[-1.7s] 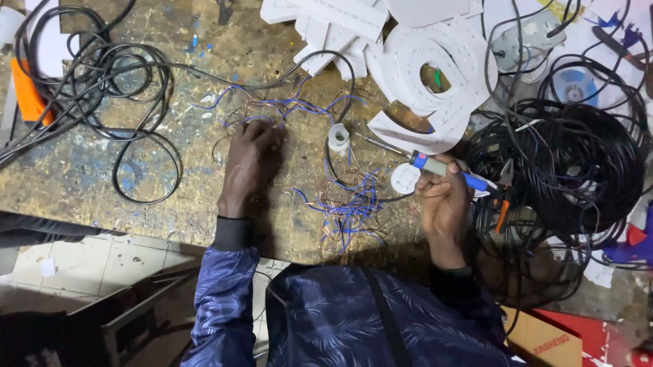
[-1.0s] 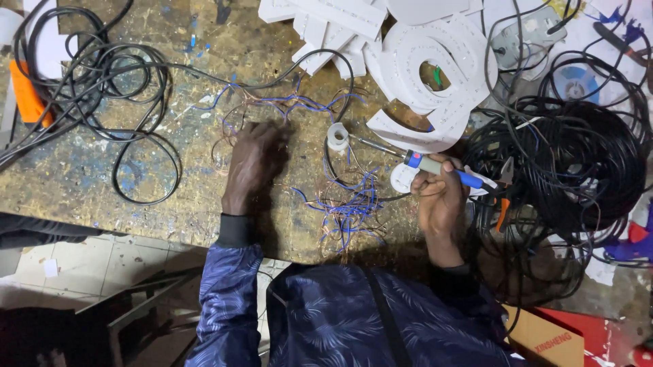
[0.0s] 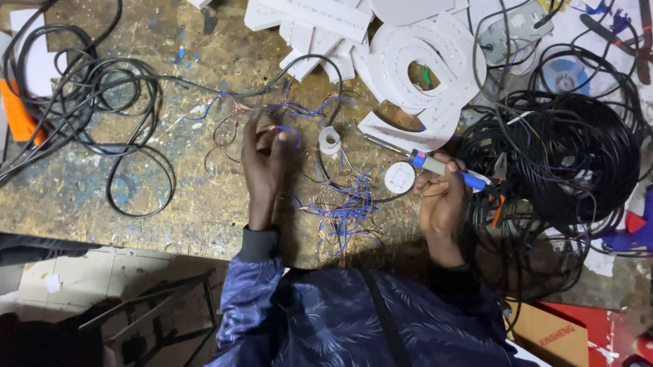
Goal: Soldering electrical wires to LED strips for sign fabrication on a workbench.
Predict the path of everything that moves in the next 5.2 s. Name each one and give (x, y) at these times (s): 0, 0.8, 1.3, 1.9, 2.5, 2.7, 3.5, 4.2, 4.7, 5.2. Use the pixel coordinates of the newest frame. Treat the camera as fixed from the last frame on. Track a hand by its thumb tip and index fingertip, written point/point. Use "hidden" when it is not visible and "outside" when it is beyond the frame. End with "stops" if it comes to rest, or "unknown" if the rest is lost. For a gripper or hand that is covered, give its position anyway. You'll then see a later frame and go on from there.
blue and grey soldering iron: (428, 163) (429, 164) (398, 151) (383, 151) (385, 154) (401, 152) (439, 187) (431, 189) (425, 189) (424, 187)
short blue wire: (291, 131) (274, 159) stops
short brown wire: hidden (332, 183) (352, 171) (364, 179) (364, 178) (356, 167) (367, 165) (363, 161) stops
left hand: (282, 139)/(261, 112) (328, 183)/(330, 177) (345, 179)/(350, 172) (354, 189)/(359, 179) (357, 186)/(361, 179) (345, 175)/(346, 171) (361, 166)/(361, 164) (359, 163)/(365, 160) (356, 165)/(362, 160) (352, 165)/(360, 162)
right hand: (453, 166)/(439, 157) (454, 167)/(439, 157) (387, 177)/(389, 174) (376, 175)/(376, 173) (371, 177)/(376, 174) (389, 177)/(392, 174) (458, 197)/(450, 183) (450, 197)/(443, 183) (443, 196)/(434, 184) (441, 195)/(433, 182)

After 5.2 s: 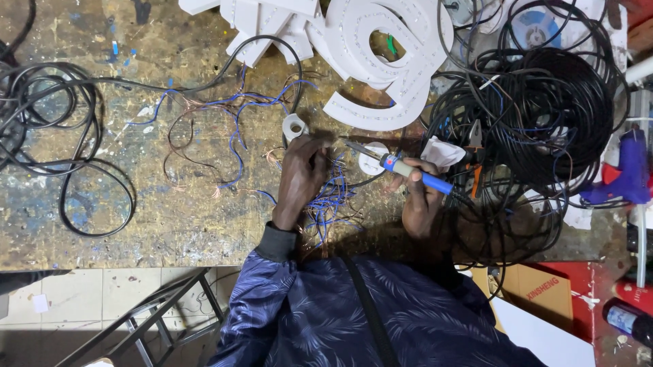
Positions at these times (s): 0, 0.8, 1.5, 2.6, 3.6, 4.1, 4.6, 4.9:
short brown wire: (332, 143) (332, 143) (331, 144) (330, 144) (319, 149) (295, 145) (281, 141) (279, 140)
left hand: (322, 152)/(330, 148) (322, 151)/(331, 146) (323, 153)/(329, 145) (323, 154)/(329, 146) (311, 153)/(317, 148) (289, 147)/(296, 144) (272, 144)/(274, 138) (270, 146)/(272, 139)
right hand: (416, 173)/(408, 160) (417, 172)/(408, 159) (415, 172)/(406, 159) (412, 171)/(403, 158) (435, 168)/(422, 158) stops

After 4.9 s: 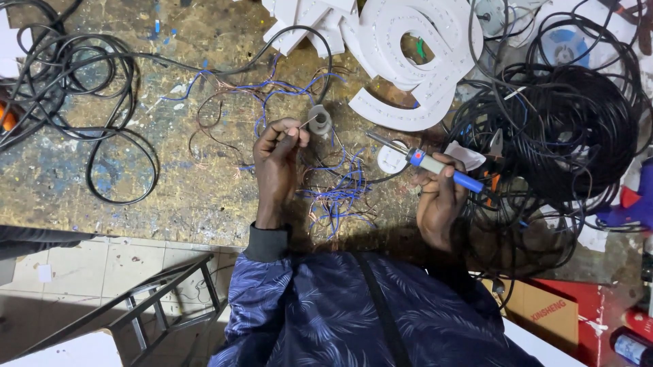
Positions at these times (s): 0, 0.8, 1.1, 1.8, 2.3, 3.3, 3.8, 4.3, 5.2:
blue and grey soldering iron: (428, 162) (420, 160) (423, 161) (429, 153) (420, 148) (429, 148) (429, 153) (432, 152) (431, 143)
short blue wire: (257, 134) (257, 134) (257, 134) (257, 134) (258, 138) (326, 133) (348, 149) hidden hidden
short brown wire: (305, 125) (275, 141) (304, 145) (344, 164) hidden hidden hidden hidden hidden
left hand: (296, 131)/(298, 124) (265, 133)/(261, 125) (307, 150)/(303, 143) (344, 164)/(345, 154) (244, 148)/(244, 148) (323, 135)/(331, 127) (342, 139)/(347, 132) (356, 144)/(357, 137) (363, 141)/(356, 132)
right hand: (452, 169)/(438, 158) (445, 167)/(433, 155) (448, 167)/(435, 155) (452, 162)/(442, 149) (446, 158)/(433, 142) (452, 158)/(439, 143) (452, 163)/(441, 148) (453, 164)/(443, 148) (431, 164)/(434, 144)

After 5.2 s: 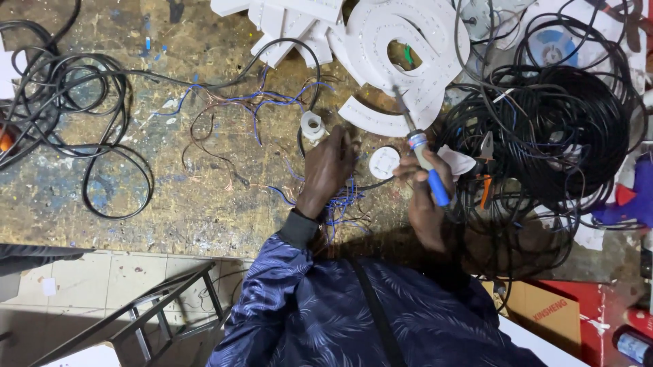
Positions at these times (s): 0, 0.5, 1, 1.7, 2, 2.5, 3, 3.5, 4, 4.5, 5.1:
blue and grey soldering iron: (420, 150) (378, 128) (363, 112) (392, 106) (380, 119) (374, 123) (395, 121) (420, 158) (407, 159) stops
short blue wire: hidden (327, 143) (317, 128) (294, 133) (320, 140) (333, 150) (325, 118) stops
left hand: (354, 149)/(347, 140) (349, 133)/(337, 137) (335, 117)/(326, 124) (300, 118)/(302, 110) (320, 136)/(326, 108) (337, 152)/(346, 121) (325, 119)/(325, 120) stops
right hand: (421, 171)/(424, 151) (349, 158)/(354, 147) (346, 135)/(347, 130) (370, 129)/(374, 122) (341, 149)/(355, 142) (342, 149)/(346, 149) (373, 160)/(374, 140) (444, 171)/(432, 151) (426, 170)/(415, 153) stops

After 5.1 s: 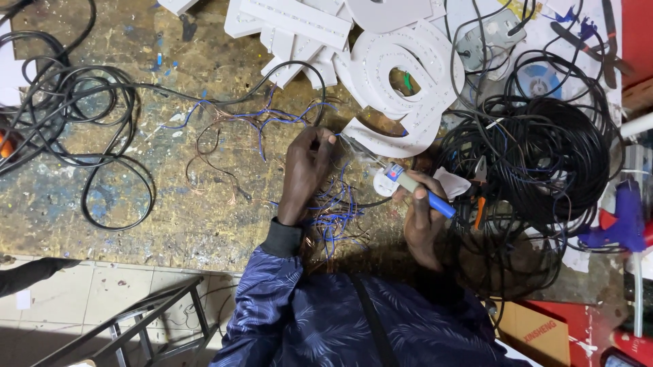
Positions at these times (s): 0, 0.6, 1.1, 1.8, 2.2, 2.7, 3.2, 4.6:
blue and grey soldering iron: (403, 178) (403, 179) (409, 178) (413, 180) (408, 180) (420, 175) (417, 170) (413, 168)
thin wire with stripped copper ends: hidden hidden hidden hidden hidden (325, 112) (326, 111) (289, 111)
left hand: (334, 136)/(336, 141) (332, 137)/(334, 143) (335, 144)/(336, 147) (336, 182)/(340, 180) (344, 195)/(344, 186) (321, 118)/(312, 113) (322, 118)/(318, 111) (280, 92)/(285, 96)
right hand: (421, 190)/(412, 173) (419, 191)/(412, 174) (429, 192)/(418, 173) (440, 193)/(428, 178) (429, 191)/(416, 174) (439, 190)/(429, 172) (437, 182)/(426, 166) (432, 182)/(421, 164)

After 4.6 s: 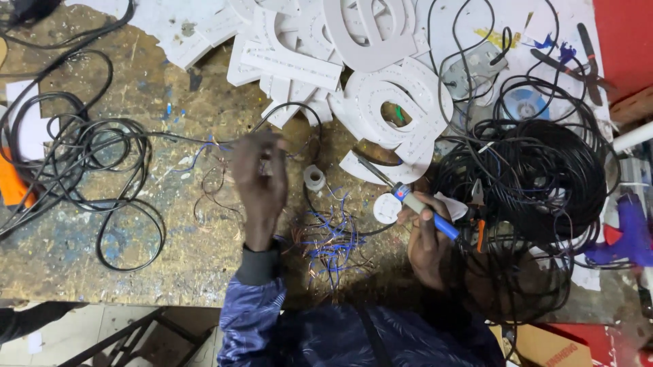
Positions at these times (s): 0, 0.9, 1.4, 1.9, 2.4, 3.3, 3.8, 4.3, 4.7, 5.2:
blue and grey soldering iron: (410, 199) (403, 207) (402, 207) (402, 208) (402, 208) (401, 210) (404, 208) (412, 195) (395, 187) (399, 188)
thin wire with stripped copper ends: (288, 155) (335, 169) (336, 169) (338, 171) (339, 172) (336, 173) (335, 173) (314, 159) (308, 170) (330, 202)
left hand: (279, 139)/(283, 142) (329, 176)/(332, 173) (330, 177)/(332, 173) (332, 176)/(335, 174) (333, 178)/(335, 177) (330, 181)/(333, 179) (329, 178)/(331, 176) (308, 166)/(310, 165) (303, 173)/(303, 170) (328, 206)/(324, 200)
right hand: (429, 211)/(417, 194) (423, 218)/(410, 201) (422, 219)/(408, 202) (422, 219)/(408, 203) (421, 219)/(406, 202) (420, 220)/(405, 206) (426, 220)/(411, 207) (417, 216)/(411, 196) (388, 215)/(387, 195) (381, 208)/(387, 189)

